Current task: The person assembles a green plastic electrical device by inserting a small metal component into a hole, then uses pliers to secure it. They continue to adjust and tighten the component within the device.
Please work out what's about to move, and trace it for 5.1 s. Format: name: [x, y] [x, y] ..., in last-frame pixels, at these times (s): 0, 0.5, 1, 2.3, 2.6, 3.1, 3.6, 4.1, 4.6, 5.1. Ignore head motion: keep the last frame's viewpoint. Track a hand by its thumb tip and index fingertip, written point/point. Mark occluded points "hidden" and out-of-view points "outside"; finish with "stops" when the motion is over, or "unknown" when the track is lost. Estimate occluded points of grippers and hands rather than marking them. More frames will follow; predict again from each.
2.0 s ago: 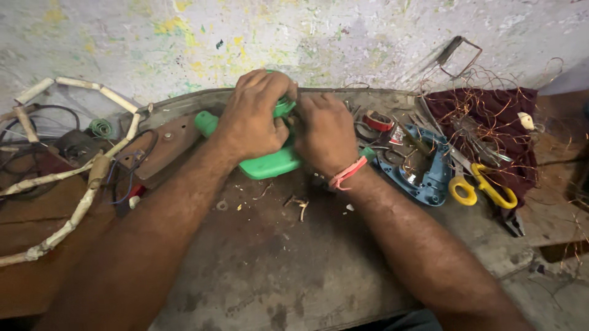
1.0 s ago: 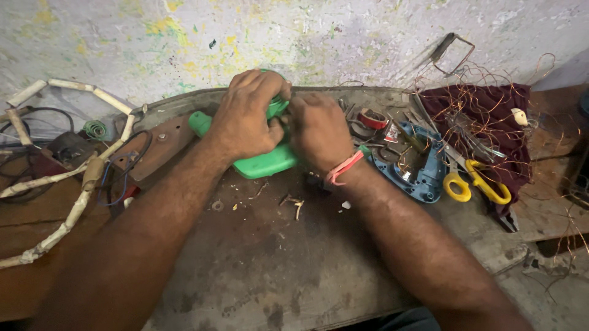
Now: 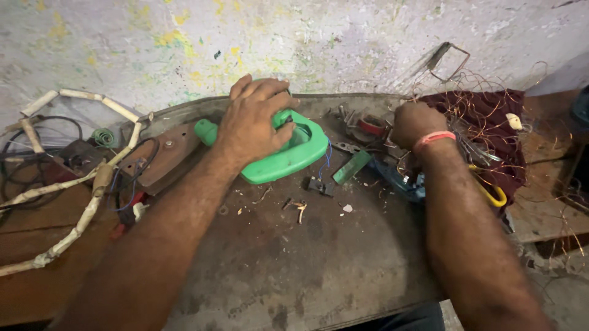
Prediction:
small olive-handled screwdriver: [402, 112] [401, 99] [383, 110] [330, 140] [319, 137] [309, 135] [308, 135] [305, 132] stops
right hand: [399, 131]/[403, 126] [397, 111]/[404, 102] [384, 135]/[374, 105] [343, 148]/[325, 130] [320, 144]/[319, 135] [318, 138]/[317, 131] [311, 137]/[317, 137] [311, 145]/[316, 134] [316, 146]/[321, 135] [309, 134]/[318, 136]

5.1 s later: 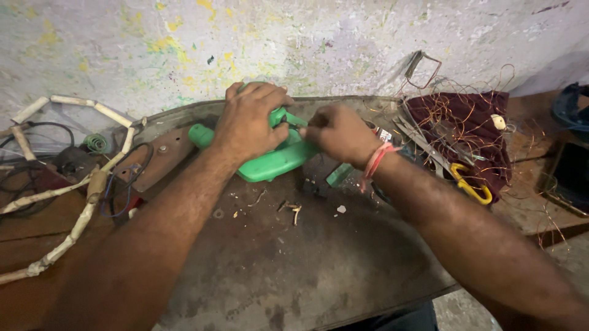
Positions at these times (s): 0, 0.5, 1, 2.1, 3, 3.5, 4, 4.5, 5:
right hand: [304, 133]/[313, 135] [305, 130]/[319, 129] [308, 134]/[320, 127] [305, 129]/[316, 137] [310, 140]/[320, 131] [303, 129]/[316, 147] [312, 142]/[316, 130] [309, 138]/[321, 130] [308, 128]/[320, 146]

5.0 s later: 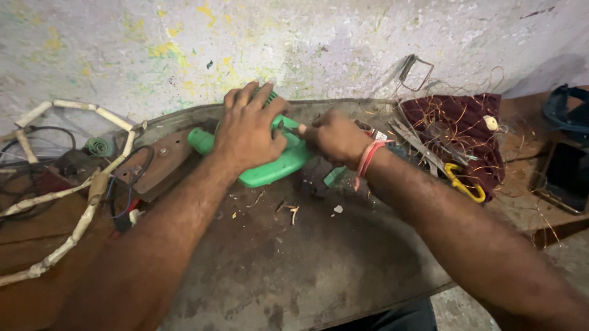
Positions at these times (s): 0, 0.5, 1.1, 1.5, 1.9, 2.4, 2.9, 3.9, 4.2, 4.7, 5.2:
left hand: [279, 133]/[284, 107] [282, 132]/[283, 104] [284, 132]/[285, 103] [280, 130]/[284, 102] [280, 130]/[275, 95] [283, 133]/[277, 96] [285, 131]/[277, 95] [283, 132]/[276, 95] [284, 133]/[277, 97] [283, 130]/[274, 93] [282, 130]/[275, 99]
right hand: [303, 131]/[315, 149] [307, 145]/[313, 134] [304, 139]/[319, 135] [300, 129]/[314, 148] [305, 140]/[316, 132] [298, 133]/[306, 140] [303, 145]/[317, 140] [307, 151]/[311, 136] [305, 154]/[312, 136] [304, 139]/[315, 131] [307, 150]/[313, 131]

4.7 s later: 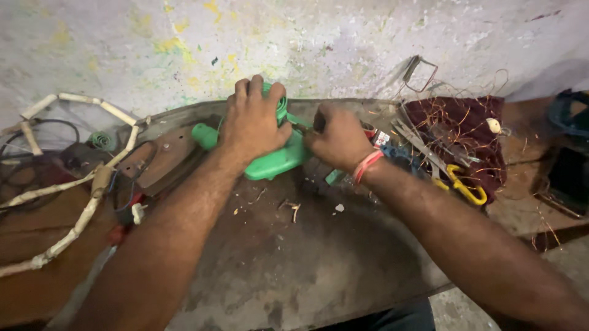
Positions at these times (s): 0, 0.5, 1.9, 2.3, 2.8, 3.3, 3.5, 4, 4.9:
green plastic blower housing: [276, 144] [276, 146] [276, 144] [275, 142] [278, 132] [268, 141] [272, 138] [299, 146] [302, 127]
small olive-handled screwdriver: [304, 131] [300, 130] [297, 128] [360, 132] [348, 142] [356, 139] [348, 143] hidden hidden
left hand: [287, 126]/[279, 89] [286, 126]/[281, 95] [287, 128]/[281, 94] [276, 112]/[265, 69] [247, 147]/[268, 129] [272, 103]/[282, 100] [275, 99]/[287, 100] [309, 104]/[284, 63] [292, 147]/[293, 78]
right hand: [309, 136]/[319, 129] [311, 147]/[318, 129] [298, 130]/[314, 132] [356, 129]/[357, 133] [347, 148]/[360, 146] [357, 146]/[363, 135] [349, 153]/[351, 135] [338, 157]/[342, 162] [353, 148]/[346, 157]

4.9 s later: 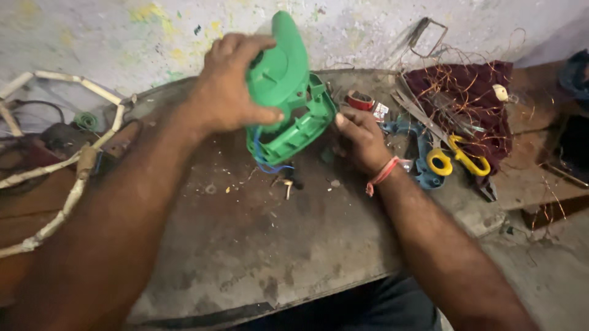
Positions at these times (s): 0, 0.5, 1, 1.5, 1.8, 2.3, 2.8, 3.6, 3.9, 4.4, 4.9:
green plastic blower housing: [283, 94] [274, 84] [275, 96] stops
small olive-handled screwdriver: hidden [329, 121] [339, 112] [345, 124] [342, 122] [336, 119] [331, 116] [338, 121] [338, 124] [338, 126] [332, 123]
black switch with blue wires: [296, 179] [296, 179] [292, 155] [288, 133] [304, 134] [299, 137] [284, 130] [296, 128] [298, 127] [302, 131] [298, 133]
left hand: [275, 117]/[270, 40] [286, 127]/[299, 107] [287, 188]/[287, 182] [300, 147]/[292, 120] [307, 149]/[301, 120] [312, 160]/[300, 134] [296, 143]/[290, 136] [304, 143]/[298, 141] [302, 143]/[299, 141] [300, 160]/[298, 141] [298, 162]/[300, 140]
right hand: [340, 116]/[333, 127] [317, 129]/[321, 133] [328, 117]/[338, 129] [326, 136]/[328, 127] [321, 150]/[318, 128] [318, 137]/[321, 127] [332, 121]/[333, 125] [324, 133]/[323, 119] [325, 139]/[321, 122] [324, 139]/[318, 131] [312, 137]/[314, 137]

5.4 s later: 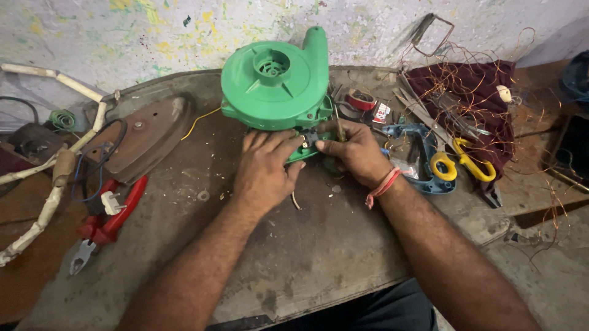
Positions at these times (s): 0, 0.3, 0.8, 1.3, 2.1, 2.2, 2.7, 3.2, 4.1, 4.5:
small olive-handled screwdriver: [339, 127] [338, 127] [338, 132] [332, 135] [331, 139] [331, 140] [319, 149] [313, 151] [329, 140] [329, 141]
left hand: [301, 164]/[301, 135] [297, 155]/[300, 137] [294, 148]/[292, 144] [295, 150]/[294, 147] [297, 155]/[299, 147] [295, 154]/[299, 147] [299, 161]/[294, 144] [300, 164]/[290, 138] [299, 164]/[292, 142] [300, 163]/[298, 142]
right hand: [318, 144]/[316, 134] [321, 144]/[315, 132] [320, 147]/[319, 129] [319, 147]/[322, 131] [316, 146]/[318, 134] [317, 144]/[320, 133] [320, 152]/[310, 129] [324, 155]/[308, 134] [316, 149]/[315, 138] [317, 147]/[316, 139]

